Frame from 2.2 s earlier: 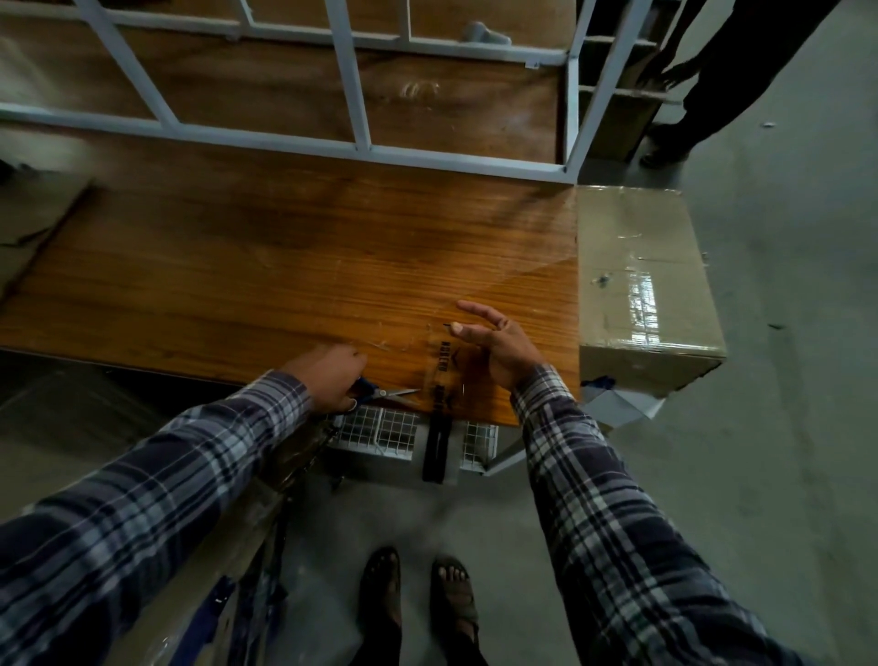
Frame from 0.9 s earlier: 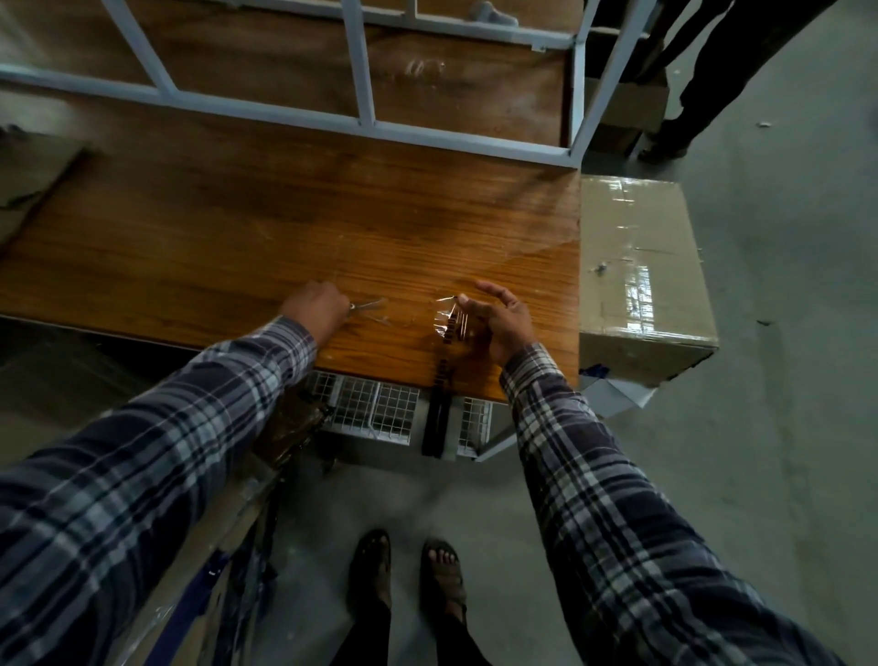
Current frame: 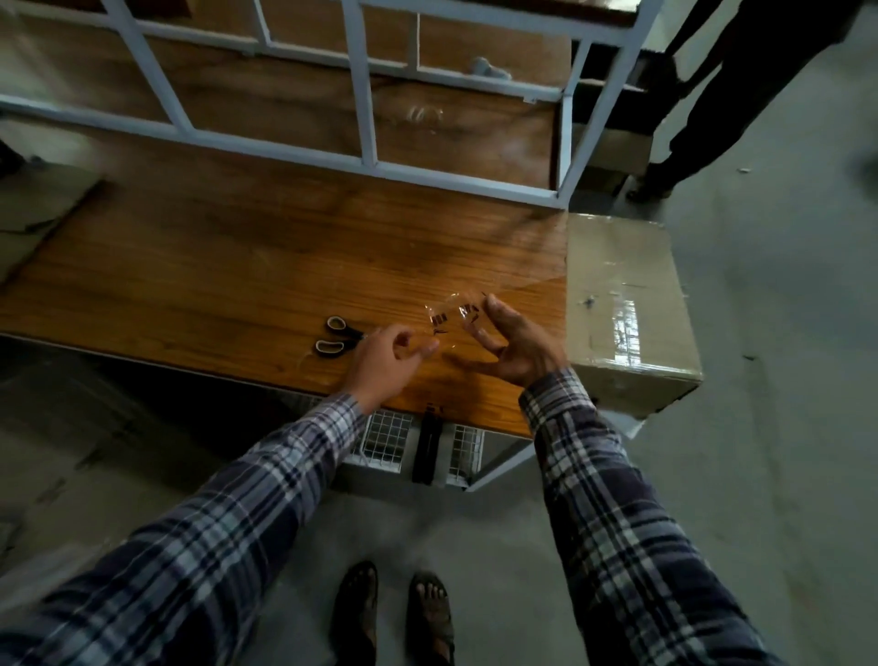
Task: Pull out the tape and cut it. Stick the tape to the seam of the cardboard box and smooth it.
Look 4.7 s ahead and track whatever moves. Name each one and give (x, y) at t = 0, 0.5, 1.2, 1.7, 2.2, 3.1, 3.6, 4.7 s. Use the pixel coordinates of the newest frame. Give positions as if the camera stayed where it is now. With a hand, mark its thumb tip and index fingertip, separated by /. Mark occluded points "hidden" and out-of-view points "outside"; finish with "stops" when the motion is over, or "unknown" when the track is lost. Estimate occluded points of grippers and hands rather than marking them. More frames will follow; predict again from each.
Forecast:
strip of clear printed tape: (453, 314) (412, 323) (129, 339) outside hidden hidden hidden hidden
left hand: (438, 342)/(416, 334) (385, 328)/(391, 333) (67, 375)/(65, 377) outside unknown
right hand: (485, 302)/(478, 302) (449, 310)/(441, 306) (186, 319)/(239, 265) outside outside outside outside outside

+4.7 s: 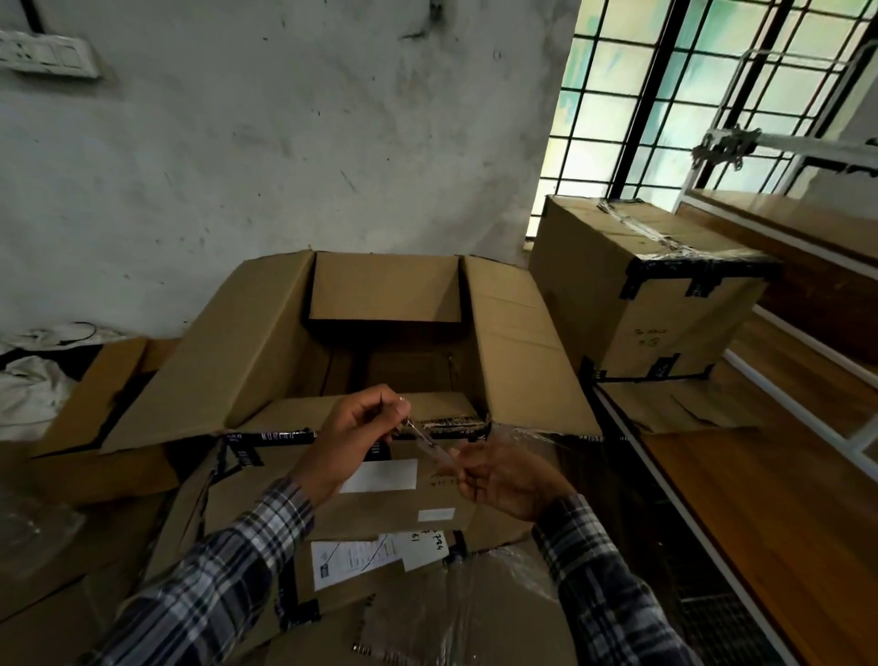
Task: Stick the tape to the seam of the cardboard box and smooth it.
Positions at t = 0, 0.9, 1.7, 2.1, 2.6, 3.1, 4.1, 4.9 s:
strip of clear printed tape: (429, 441) (431, 420) (450, 420) (452, 420) (452, 423) (452, 420) (452, 430) (462, 426)
left hand: (402, 407)/(408, 422) (391, 408)/(397, 416) (418, 413)/(417, 418) (421, 412)/(417, 415) (420, 413)/(405, 391) (422, 406)/(407, 382) (424, 421)/(411, 397) (444, 417)/(448, 411)
right hand: (453, 462)/(447, 457) (469, 426)/(472, 417) (491, 415)/(494, 398) (493, 418)/(495, 399) (490, 417)/(498, 392) (489, 416)/(500, 386) (496, 416)/(499, 397) (481, 422)/(470, 397)

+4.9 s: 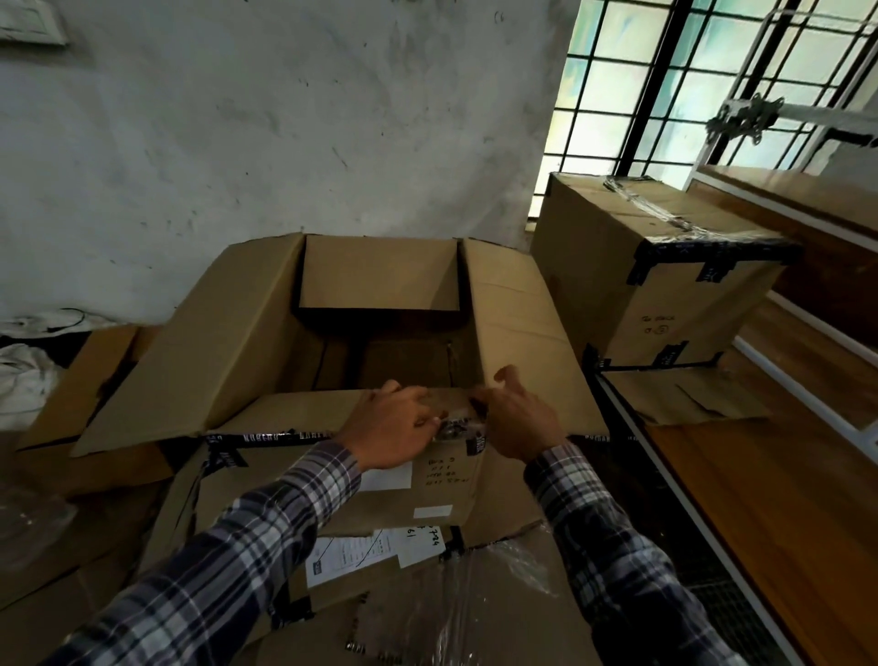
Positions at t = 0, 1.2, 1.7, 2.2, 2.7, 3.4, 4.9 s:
strip of clear printed tape: (457, 426) (441, 434) (444, 437) (439, 429) (449, 432) (454, 436) (443, 432)
left hand: (437, 417)/(442, 409) (422, 436)/(429, 424) (423, 439)/(431, 427) (410, 450)/(418, 412) (416, 445)/(415, 439) (412, 454)/(419, 443) (438, 437)/(424, 421)
right hand: (478, 421)/(466, 394) (460, 441)/(453, 428) (463, 440)/(459, 433) (483, 438)/(477, 419) (482, 434)/(482, 433) (490, 452)/(485, 447) (453, 429)/(461, 426)

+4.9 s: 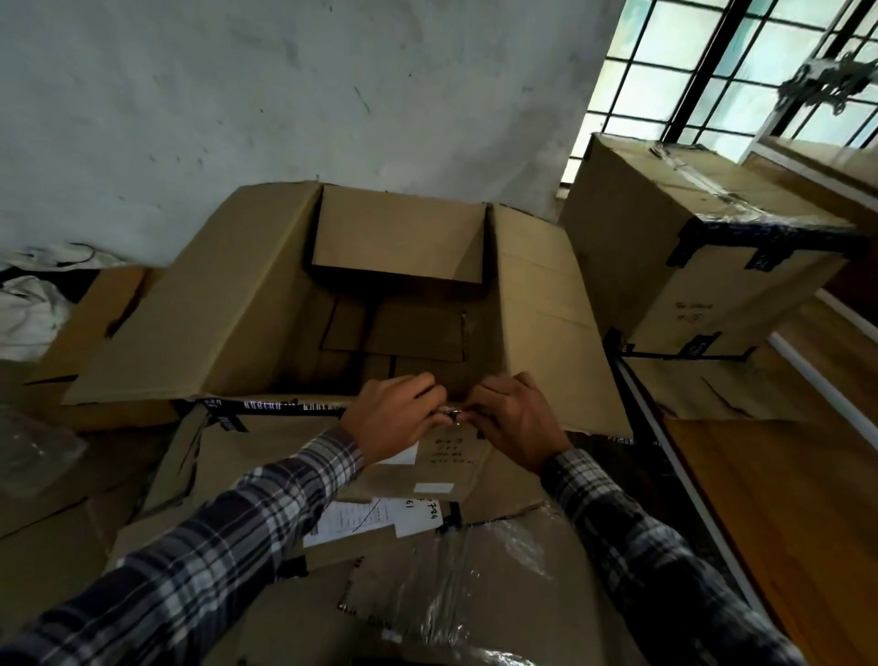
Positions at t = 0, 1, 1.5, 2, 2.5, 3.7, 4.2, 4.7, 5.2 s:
strip of clear printed tape: (453, 413) (467, 417) (477, 417) (465, 420) (461, 424) (455, 411) (464, 420) (454, 416) (457, 414)
left hand: (447, 418)/(434, 400) (455, 421)/(450, 406) (475, 419)/(452, 409) (459, 417)/(441, 410) (451, 424)/(448, 419) (436, 413)/(444, 403) (435, 414)/(446, 414) (426, 414)/(429, 407) (431, 412)/(442, 398)
right hand: (464, 410)/(473, 408) (491, 424)/(490, 414) (493, 423)/(491, 418) (475, 417)/(485, 403) (481, 425)/(477, 418) (481, 415)/(480, 411) (489, 418)/(490, 421) (500, 422)/(494, 411) (486, 426)/(485, 404)

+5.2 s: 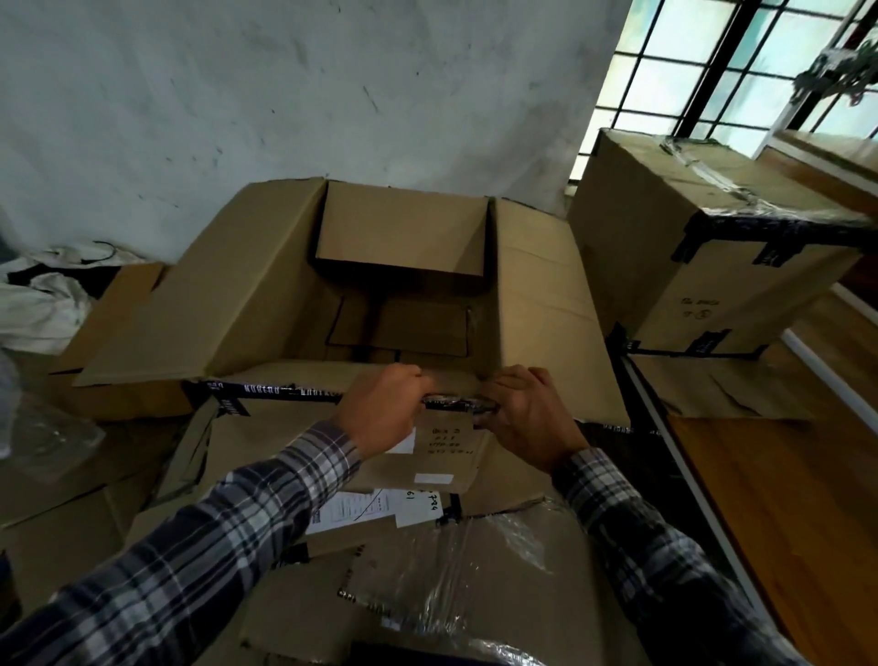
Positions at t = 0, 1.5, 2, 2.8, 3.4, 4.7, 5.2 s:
left hand: (425, 401)/(437, 387) (431, 438)/(450, 381) (422, 441)/(434, 388) (431, 414)/(458, 394) (443, 407)/(460, 398) (428, 416)/(446, 401) (456, 407)/(474, 397)
right hand: (480, 416)/(480, 395) (488, 441)/(479, 386) (503, 454)/(494, 392) (468, 417)/(461, 401) (470, 419)/(465, 407) (463, 408)/(458, 402) (489, 414)/(485, 405)

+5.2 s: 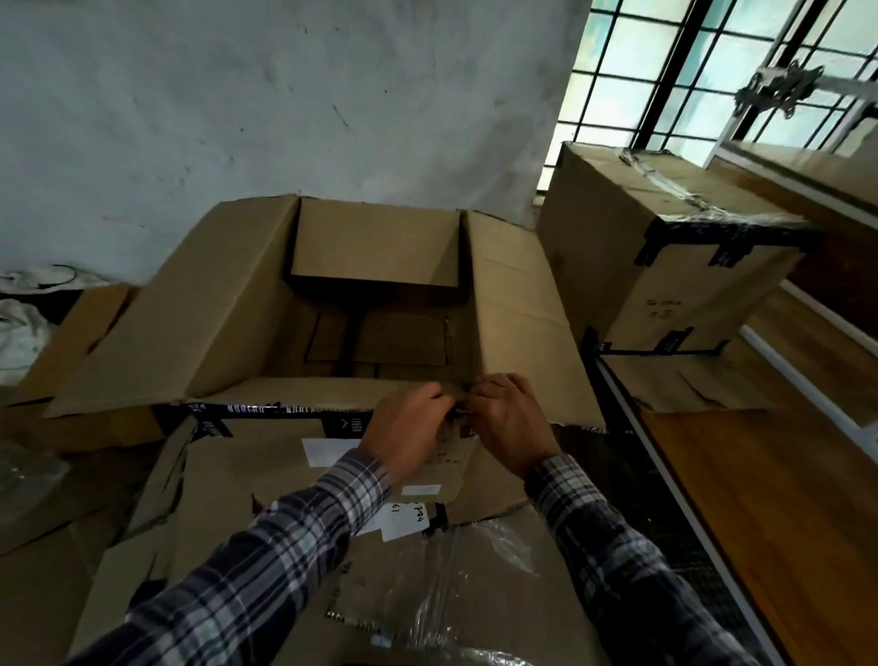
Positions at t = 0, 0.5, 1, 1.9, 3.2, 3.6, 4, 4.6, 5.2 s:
left hand: (436, 415)/(454, 404) (443, 419)/(453, 420) (454, 423)/(459, 422) (394, 423)/(400, 406) (390, 445)/(399, 397) (412, 431)/(426, 409) (413, 421)/(434, 404) (413, 412)/(419, 415) (397, 419)/(407, 411)
right hand: (469, 421)/(465, 412) (478, 425)/(472, 407) (487, 418)/(476, 411) (468, 423)/(467, 410) (468, 451)/(459, 400) (446, 421)/(441, 417) (444, 419)/(440, 413) (454, 416)/(448, 414) (471, 429)/(465, 426)

